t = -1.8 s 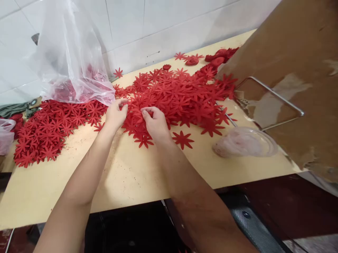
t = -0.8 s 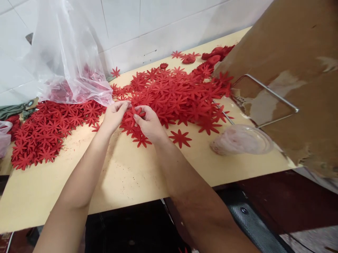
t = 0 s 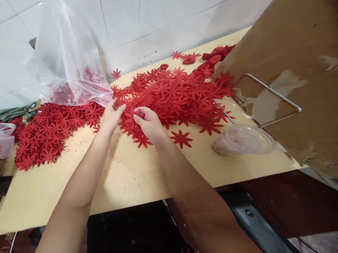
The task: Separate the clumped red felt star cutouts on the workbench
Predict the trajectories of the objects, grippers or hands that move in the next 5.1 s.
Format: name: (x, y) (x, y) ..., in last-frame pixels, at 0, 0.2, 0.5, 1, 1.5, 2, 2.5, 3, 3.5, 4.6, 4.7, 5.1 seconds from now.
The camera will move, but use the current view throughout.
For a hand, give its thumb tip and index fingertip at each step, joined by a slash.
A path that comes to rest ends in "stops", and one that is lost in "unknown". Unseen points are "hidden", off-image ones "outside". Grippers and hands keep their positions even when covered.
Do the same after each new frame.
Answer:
clump of red felt star cutouts: (128, 111) (129, 112) (136, 114) (128, 111) (136, 113) (127, 113) (138, 111) (130, 112) (135, 111) (125, 108) (124, 109) (107, 109)
right hand: (133, 116)/(134, 114) (133, 108)/(138, 117) (139, 100)/(140, 117) (132, 114)/(136, 117) (137, 104)/(142, 118) (130, 116)/(133, 115) (141, 99)/(142, 117) (133, 110)/(138, 117) (136, 102)/(137, 116) (125, 112)/(128, 117) (124, 116)/(127, 118) (135, 109)/(140, 113)

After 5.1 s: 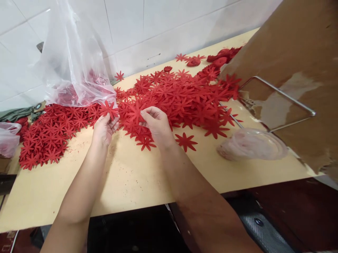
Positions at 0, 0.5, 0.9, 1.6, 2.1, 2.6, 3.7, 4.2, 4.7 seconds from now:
clump of red felt star cutouts: (110, 110) (120, 119) (123, 122) (123, 124) (124, 124) (122, 124) (123, 124) stops
left hand: (110, 112)/(110, 113) (123, 123)/(120, 123) (126, 127)/(123, 124) (129, 127)/(126, 130) (132, 128)/(128, 129) (128, 124)/(127, 121) (127, 124)/(129, 120) (127, 123)/(125, 125) (130, 124)/(128, 123)
right hand: (139, 110)/(143, 115) (136, 119)/(141, 115) (136, 113)/(141, 117) (135, 118)/(142, 123) (141, 98)/(149, 104) (122, 106)/(134, 112) (135, 99)/(143, 107) (130, 108)/(134, 111) (128, 111)/(130, 105)

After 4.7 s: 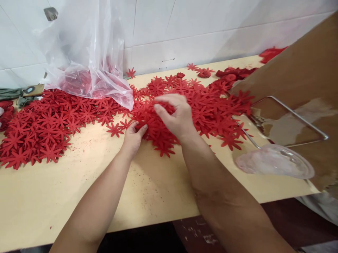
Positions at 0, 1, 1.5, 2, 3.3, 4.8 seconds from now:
left hand: (151, 124)/(145, 123) (149, 120)/(145, 130) (150, 125)/(147, 124) (151, 123)/(147, 127) (152, 124)/(148, 123) (151, 125)/(146, 124)
right hand: (152, 109)/(153, 103) (143, 121)/(143, 115) (155, 108)/(163, 109) (168, 96)/(173, 106) (150, 116)/(149, 109) (159, 106)/(160, 101)

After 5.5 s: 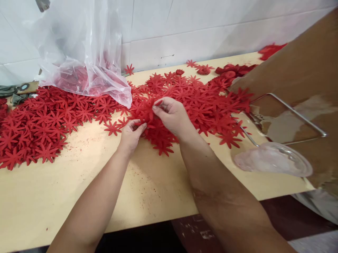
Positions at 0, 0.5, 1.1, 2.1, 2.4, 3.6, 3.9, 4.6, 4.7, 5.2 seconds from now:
left hand: (149, 121)/(142, 122) (145, 119)/(140, 122) (148, 119)/(144, 117) (146, 119)/(142, 117) (146, 119)/(141, 119) (144, 118)/(140, 117) (139, 118)/(137, 117) (140, 117)/(137, 118) stops
right hand: (152, 108)/(154, 108) (157, 96)/(164, 109) (146, 108)/(154, 116) (151, 104)/(158, 111) (142, 111)/(146, 118) (140, 119)/(149, 123) (142, 122)/(147, 121) (148, 114)/(154, 113) (148, 114)/(155, 111) (169, 94)/(174, 99)

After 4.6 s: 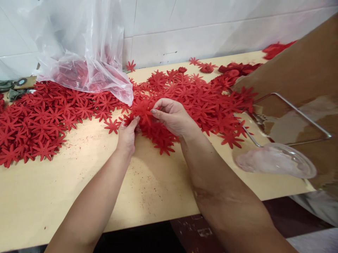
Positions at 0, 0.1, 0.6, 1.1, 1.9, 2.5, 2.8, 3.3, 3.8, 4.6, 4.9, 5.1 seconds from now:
clump of red felt star cutouts: (142, 112) (142, 112) (139, 114) (144, 119) (147, 119) (139, 114) (142, 112) (139, 113) (143, 110) (144, 113) hidden hidden
left hand: (141, 115)/(138, 116) (142, 115)/(138, 117) (141, 116)/(137, 119) (153, 119)/(147, 113) (148, 115)/(143, 116) (149, 116)/(146, 121) (143, 116)/(144, 121) (144, 114)/(141, 124) (140, 114)/(140, 121) (126, 124)/(135, 108) (109, 120)/(112, 115) (115, 125)/(111, 118)
right hand: (150, 112)/(156, 111) (150, 112)/(156, 109) (172, 92)/(176, 97) (155, 102)/(161, 105) (169, 96)/(170, 93) (139, 117)/(143, 120) (152, 103)/(154, 110) (140, 115)/(142, 115) (153, 104)/(154, 106) (172, 93)/(173, 103) (170, 98)/(175, 88) (166, 98)/(170, 88)

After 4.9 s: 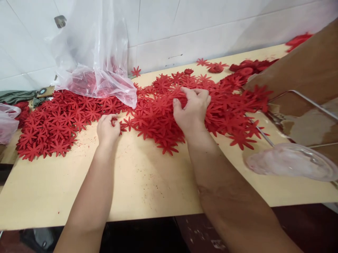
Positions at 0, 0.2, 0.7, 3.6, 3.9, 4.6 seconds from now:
small red felt star stack: (118, 126) (117, 126) (133, 118) hidden hidden hidden
left hand: (115, 121)/(118, 117) (121, 126)/(117, 120) (132, 117)/(128, 111) (116, 123)/(126, 107) unknown
right hand: (173, 100)/(178, 91) (168, 101)/(172, 91) (130, 120)/(133, 111) (117, 126)/(106, 103) (121, 134)/(109, 112) (119, 148)/(107, 119)

